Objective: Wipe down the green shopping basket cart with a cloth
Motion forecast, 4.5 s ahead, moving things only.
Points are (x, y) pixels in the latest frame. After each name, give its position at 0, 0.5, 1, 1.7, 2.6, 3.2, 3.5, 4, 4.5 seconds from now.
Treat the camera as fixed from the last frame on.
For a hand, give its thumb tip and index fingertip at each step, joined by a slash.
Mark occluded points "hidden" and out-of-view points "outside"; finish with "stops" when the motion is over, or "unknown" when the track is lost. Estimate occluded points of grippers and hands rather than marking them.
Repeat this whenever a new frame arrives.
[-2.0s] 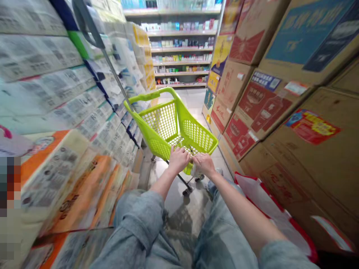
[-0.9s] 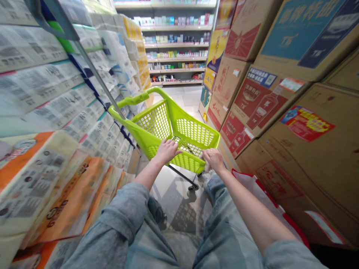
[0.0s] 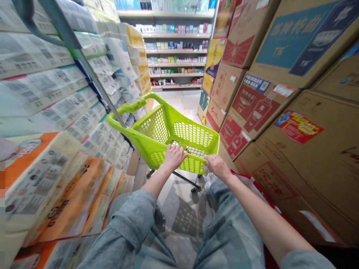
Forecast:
green shopping basket cart: (168, 137) (168, 135) (166, 137) (162, 140) stops
grey-white cloth: (206, 166) (204, 164) (203, 162) (204, 162) (186, 156) (206, 158) (205, 158) (188, 156) (211, 154)
left hand: (188, 155)/(181, 153) (189, 153)/(182, 151) (190, 154)/(183, 152) (172, 152)/(162, 156) (176, 154)/(164, 156) (178, 153)/(166, 156) (179, 153)/(168, 156) (179, 154)/(168, 156) (182, 154)/(171, 157)
right hand: (204, 163)/(205, 161) (202, 159)/(203, 158) (199, 158)/(200, 157) (206, 158)/(201, 155) (187, 158)/(184, 153) (208, 157)/(205, 154) (207, 156)/(204, 151) (191, 159)/(185, 151) (213, 157)/(211, 151)

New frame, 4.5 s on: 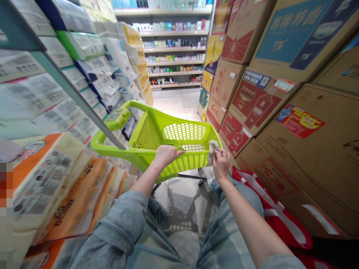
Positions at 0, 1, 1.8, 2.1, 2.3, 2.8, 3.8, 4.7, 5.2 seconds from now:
green shopping basket cart: (165, 140) (166, 141) (164, 141) (164, 141) (165, 141) (166, 140) (165, 140) (168, 134) (166, 138)
grey-white cloth: (213, 151) (212, 155) (210, 152) (198, 152) (190, 152) (191, 155) (194, 149) (195, 144) (184, 152)
left hand: (184, 151)/(173, 155) (187, 152)/(175, 155) (186, 152)/(175, 155) (186, 151)/(174, 154) (185, 151)/(174, 154) (182, 153)/(175, 153) (163, 150)/(158, 150) (165, 145)/(161, 146) (161, 150)/(156, 151)
right hand: (214, 154)/(213, 149) (211, 155)/(211, 154) (213, 154)/(213, 146) (199, 152)/(196, 148) (190, 154)/(188, 149) (192, 154)/(191, 150) (194, 150)/(193, 146) (195, 143)/(193, 141) (184, 149)/(183, 147)

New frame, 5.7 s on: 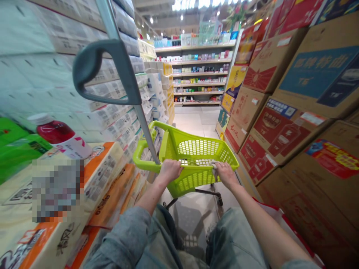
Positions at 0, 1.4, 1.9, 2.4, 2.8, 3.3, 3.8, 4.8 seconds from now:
grey-white cloth: (215, 170) (187, 171) (179, 167) (211, 167) (190, 174) (186, 175) (202, 172) (198, 176)
left hand: (182, 168)/(177, 168) (161, 154)/(158, 151) (162, 154)/(157, 151) (164, 154)/(160, 152) (169, 154)/(165, 150) (170, 154)/(165, 151) (171, 154)/(165, 150) (171, 155)/(163, 147)
right hand: (216, 169)/(213, 166) (187, 167)/(187, 166) (179, 168)/(178, 164) (211, 169)/(212, 163) (189, 176)/(188, 174) (188, 173)/(186, 173) (207, 170)/(207, 170) (201, 175)/(201, 174)

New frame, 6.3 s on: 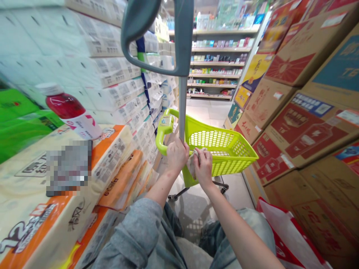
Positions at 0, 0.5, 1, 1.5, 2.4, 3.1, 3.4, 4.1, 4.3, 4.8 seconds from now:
grey-white cloth: (193, 164) (198, 158) (192, 157) (193, 157) (210, 159) (199, 159) stops
left hand: (184, 143)/(180, 139) (184, 143)/(178, 136) (184, 144)/(181, 135) (187, 149)/(178, 137) stops
right hand: (196, 155)/(195, 148) (200, 153)/(197, 150) (195, 150)/(191, 151) (196, 152)/(192, 152) (213, 153)/(210, 153) (201, 155)/(197, 153) (201, 156)/(198, 154) (201, 150)/(197, 152) stops

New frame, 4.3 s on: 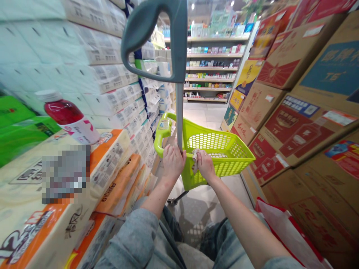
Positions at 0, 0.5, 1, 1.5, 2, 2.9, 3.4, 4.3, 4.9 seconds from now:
grey-white cloth: (196, 160) (196, 161) (196, 161) (196, 161) (196, 161) (192, 160) (215, 163) (201, 160) (207, 161)
left hand: (184, 152)/(176, 139) (186, 154)/(178, 139) (184, 159)/(177, 143) (184, 160)/(177, 143) (179, 165)/(190, 154) (177, 165)/(190, 152) (176, 165)/(191, 152) (178, 163)/(191, 151) (175, 163)/(188, 152)
right hand: (198, 154)/(195, 154) (199, 154)/(195, 154) (199, 155)/(195, 155) (199, 155)/(195, 155) (199, 155)/(196, 155) (195, 155)/(192, 155) (217, 156)/(216, 155) (203, 154)/(201, 153) (209, 156)/(207, 154)

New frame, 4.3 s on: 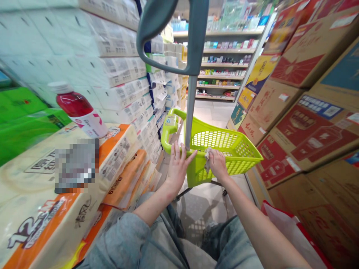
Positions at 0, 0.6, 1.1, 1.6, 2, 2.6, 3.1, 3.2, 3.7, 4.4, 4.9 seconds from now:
grey-white cloth: (208, 159) (214, 160) (200, 160) (200, 157) (198, 162) (201, 159) (203, 161) (203, 158) (201, 161) (199, 153) (204, 162)
left hand: (184, 161)/(198, 149) (182, 161)/(196, 150) (183, 161)/(194, 149) (182, 161)/(194, 148) (184, 163)/(192, 150) (183, 164)/(190, 151) (176, 161)/(184, 149) (177, 161)/(184, 149) (178, 158)/(184, 146) (181, 156)/(182, 150) (181, 156)/(183, 148)
right hand: (210, 153)/(207, 152) (216, 155)/(214, 153) (202, 155)/(199, 151) (200, 146)/(197, 152) (202, 157)/(199, 153) (203, 148)/(199, 157) (207, 156)/(203, 154) (204, 159)/(202, 154) (203, 153)/(202, 153) (198, 155)/(198, 149) (201, 143)/(199, 154)

